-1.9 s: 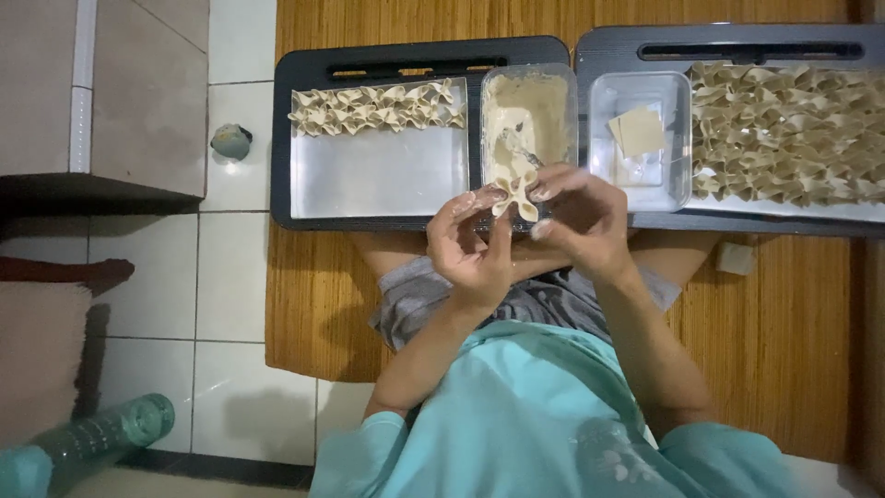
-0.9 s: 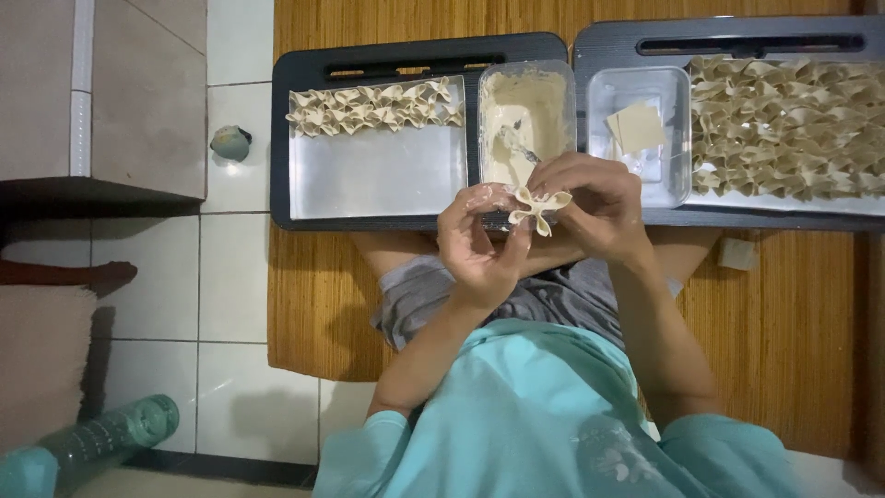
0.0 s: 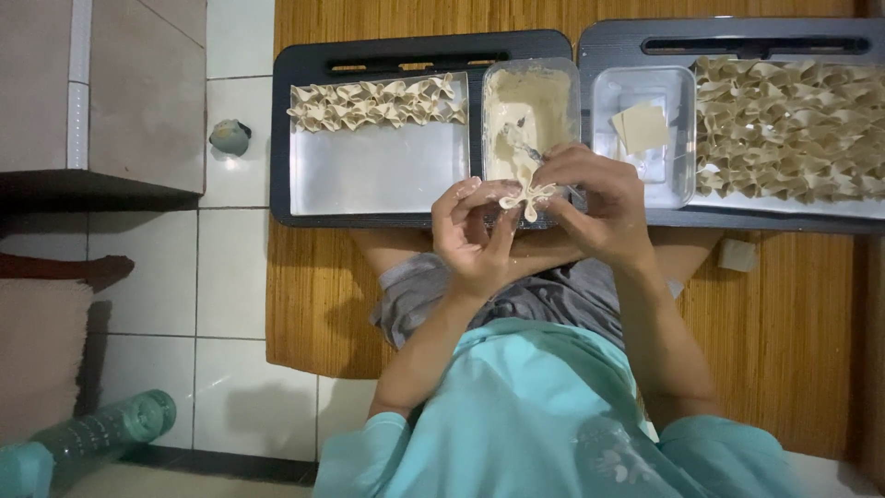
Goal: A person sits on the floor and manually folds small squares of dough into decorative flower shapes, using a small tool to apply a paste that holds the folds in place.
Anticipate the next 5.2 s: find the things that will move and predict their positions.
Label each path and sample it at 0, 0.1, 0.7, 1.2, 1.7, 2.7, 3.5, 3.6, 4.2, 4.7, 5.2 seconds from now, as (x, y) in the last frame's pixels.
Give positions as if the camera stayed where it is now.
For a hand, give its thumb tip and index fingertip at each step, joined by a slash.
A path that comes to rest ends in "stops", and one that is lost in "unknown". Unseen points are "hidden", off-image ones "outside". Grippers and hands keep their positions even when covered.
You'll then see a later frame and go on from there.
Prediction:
folded dough flower: (528, 196) (529, 194) (525, 179) (521, 198) (492, 188) (347, 206) (288, 142) (287, 144) (280, 141) stops
left hand: (520, 202)/(476, 178) (523, 201)/(478, 178) (523, 204)/(485, 184) (514, 203)/(479, 188) (477, 210)/(441, 192) (346, 210)/(307, 204) (295, 222)/(260, 213) (297, 222)/(263, 211) (312, 220)/(279, 212) (381, 201)/(350, 186) (543, 227)/(540, 184)
right hand: (536, 200)/(534, 185) (535, 197)/(535, 184) (523, 189)/(543, 177) (526, 196)/(528, 182) (495, 198)/(500, 185) (355, 213)/(345, 200) (290, 140)/(283, 124) (296, 142)/(288, 125) (293, 147)/(292, 138) (446, 224)/(421, 221) (612, 245)/(538, 244)

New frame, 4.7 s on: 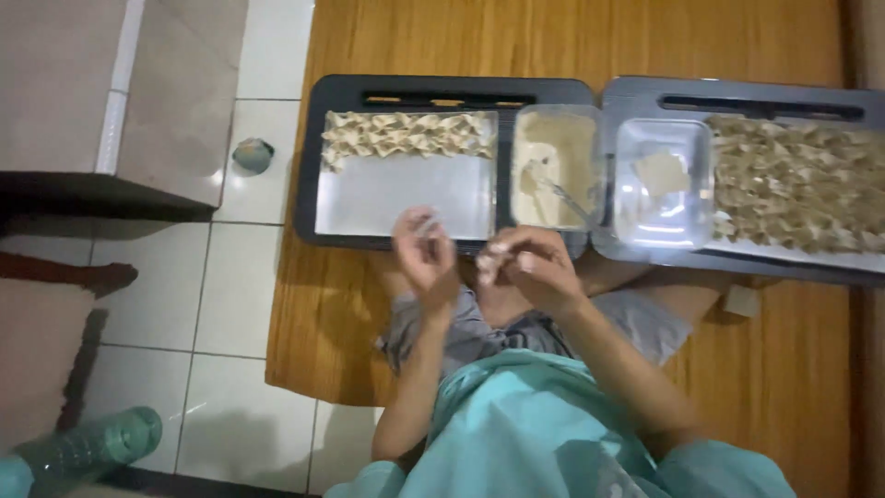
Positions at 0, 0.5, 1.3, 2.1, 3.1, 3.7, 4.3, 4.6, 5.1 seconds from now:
square dough wrapper: (664, 173) (664, 173) (664, 173) hidden (480, 219) (488, 232) (506, 244) (515, 243) (520, 243)
metal fork coated in paste: (564, 196) (564, 196) (564, 196) (564, 196) (564, 196) (583, 182) (607, 175) (600, 194) (631, 163)
left hand: (444, 228)/(418, 212) (611, 267)/(613, 225) (542, 222)/(523, 185) (544, 222)/(542, 188) (501, 216)/(495, 188) (505, 229)/(499, 197) (516, 240)/(510, 205) (522, 240)/(517, 202) (520, 246)/(515, 206)
right hand: (519, 256)/(494, 252) (705, 291)/(633, 285) (655, 191)/(693, 170) (727, 169)/(750, 161) (578, 243)/(572, 235) (603, 187)/(599, 182) (639, 150)/(636, 160) (630, 165)/(623, 179) (703, 137)/(691, 147)

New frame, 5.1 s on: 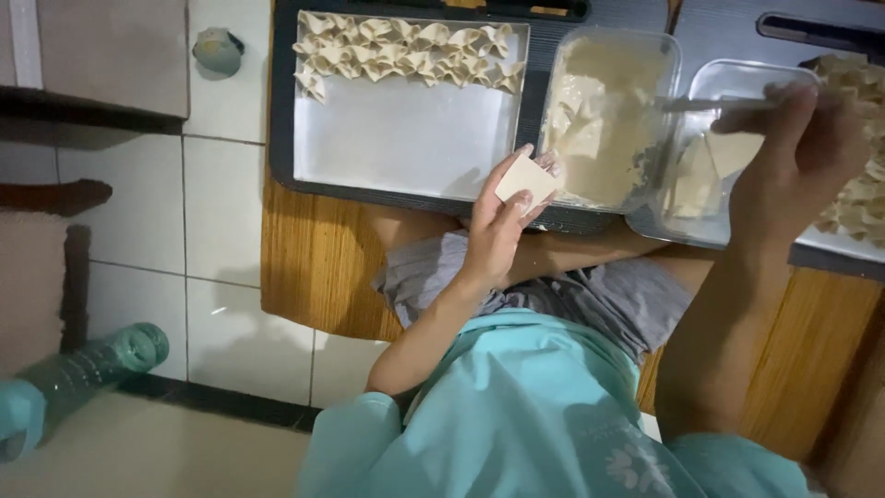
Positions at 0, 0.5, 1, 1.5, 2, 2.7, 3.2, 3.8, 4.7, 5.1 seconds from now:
square dough wrapper: (527, 184) (525, 189) (521, 185) (519, 187) (520, 188) (518, 183) (541, 159) (557, 152) (577, 150) (575, 147)
metal fork coated in paste: (684, 105) (667, 84) (677, 134) (774, 115) (687, 99) (722, 119) (827, 89) (762, 157) (812, 172) (784, 195)
left hand: (525, 203)/(525, 150) (531, 200)/(529, 149) (528, 199)/(523, 148) (526, 202)/(521, 150) (529, 203)/(524, 149) (524, 200)/(519, 144) (537, 178)/(537, 126) (529, 155)/(563, 118) (562, 166)/(580, 122) (559, 169)/(580, 121)
right hand: (802, 86)/(777, 96) (710, 68)/(705, 76) (737, 104)/(730, 118) outside (722, 76)/(716, 86) (794, 82)/(764, 106) outside (875, 133)/(847, 143) outside outside

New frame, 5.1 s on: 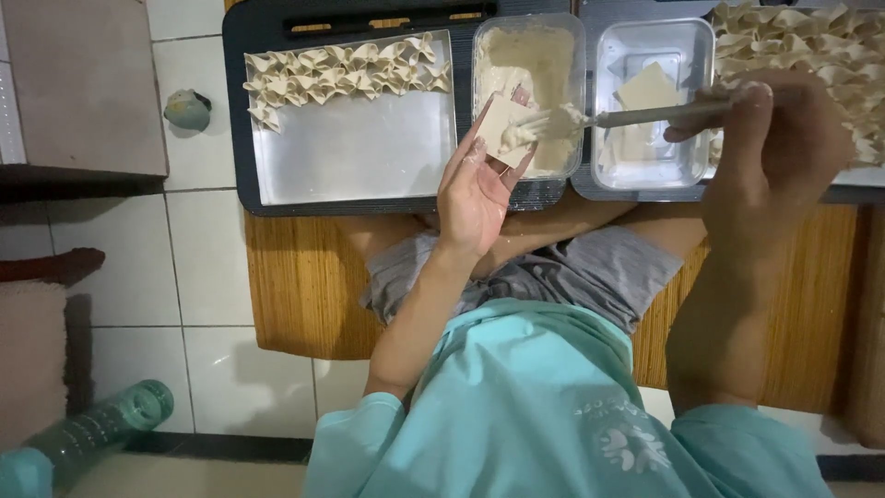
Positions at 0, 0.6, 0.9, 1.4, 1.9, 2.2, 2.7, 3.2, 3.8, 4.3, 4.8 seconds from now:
square dough wrapper: (507, 130) (516, 130) (514, 129) (494, 131) (474, 135) (473, 145) (493, 155) (510, 165) (511, 163) (522, 169) (521, 168)
metal fork coated in paste: (644, 116) (692, 81) (691, 82) (764, 42) (580, 108) (575, 109) hidden hidden (535, 136) stops
left hand: (484, 147)/(495, 101) (489, 153)/(495, 116) (490, 148)/(498, 111) (472, 158)/(481, 116) (464, 180)/(444, 105) (482, 188)/(442, 111) (501, 187)/(457, 124) (522, 202)/(478, 135) (507, 183)/(476, 147) (530, 183)/(493, 146) (530, 177)/(490, 148)
right hand: (750, 87)/(737, 89) (848, 56)/(818, 46) (859, 58)/(821, 54) (883, 79)/(851, 64) (620, 93)/(626, 93) (610, 111)/(620, 102) (521, 150)/(524, 137) (532, 153)/(539, 143) (520, 191)/(530, 142) (537, 175)/(544, 153) (532, 167)/(541, 145)

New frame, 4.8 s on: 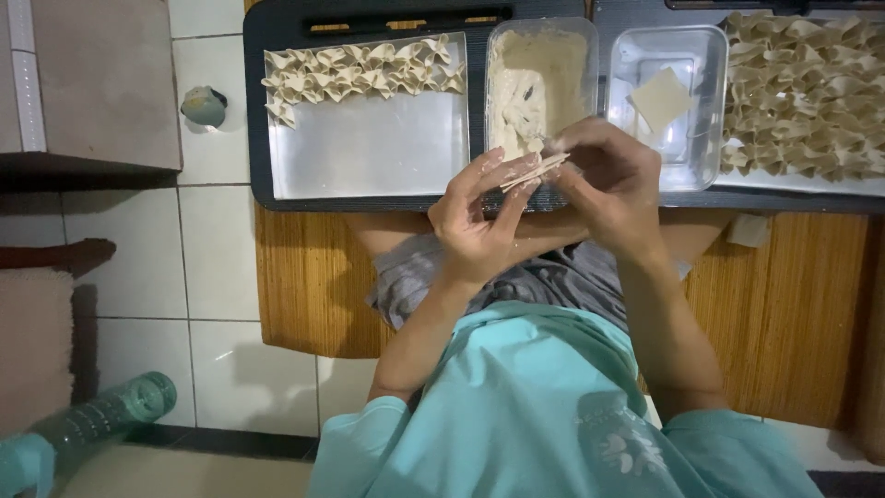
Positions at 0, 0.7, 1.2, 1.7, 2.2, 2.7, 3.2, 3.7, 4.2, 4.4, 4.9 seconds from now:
square dough wrapper: (534, 172) (541, 151) (531, 145) (524, 156) (522, 164) (527, 156) (529, 160) (536, 169) (536, 186) (535, 189) (546, 159)
left hand: (542, 181)/(504, 151) (543, 185)/(501, 142) (501, 169)/(483, 132) (544, 195)/(491, 124) (537, 180)/(481, 135) (529, 171)/(488, 132) (530, 174)/(487, 137) (537, 183)/(502, 153) (525, 185)/(528, 179) (526, 187)/(525, 180) (507, 191)/(519, 147)
right hand: (544, 172)/(553, 150) (542, 169)/(556, 145) (556, 150)/(569, 113) (554, 163)/(565, 125) (537, 188)/(556, 139) (548, 164)/(569, 135) (551, 164)/(560, 153) (547, 182)/(560, 170) (537, 201)/(548, 177) (535, 203)/(545, 182) (557, 166)/(555, 150)

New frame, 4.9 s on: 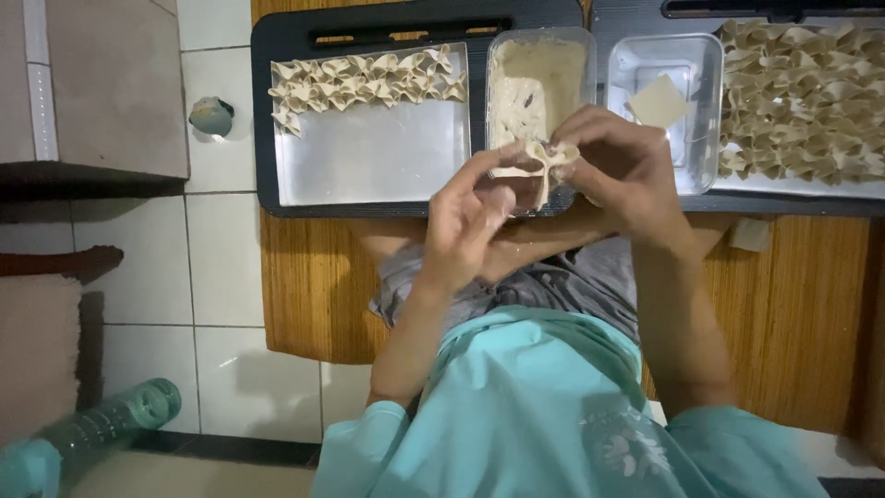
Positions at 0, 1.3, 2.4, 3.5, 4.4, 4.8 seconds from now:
square dough wrapper: (545, 163) (514, 168) (518, 175) (552, 214) (525, 193) (541, 193)
left hand: (506, 194)/(518, 152) (513, 173)/(498, 176) (519, 185)/(503, 190) (542, 223)/(493, 195) (515, 208)/(471, 196) (532, 206)/(495, 168)
right hand: (555, 170)/(553, 155) (543, 178)/(541, 174) (532, 195)/(546, 178) (544, 216)/(559, 196) (540, 226)/(559, 196) (544, 198)/(551, 185)

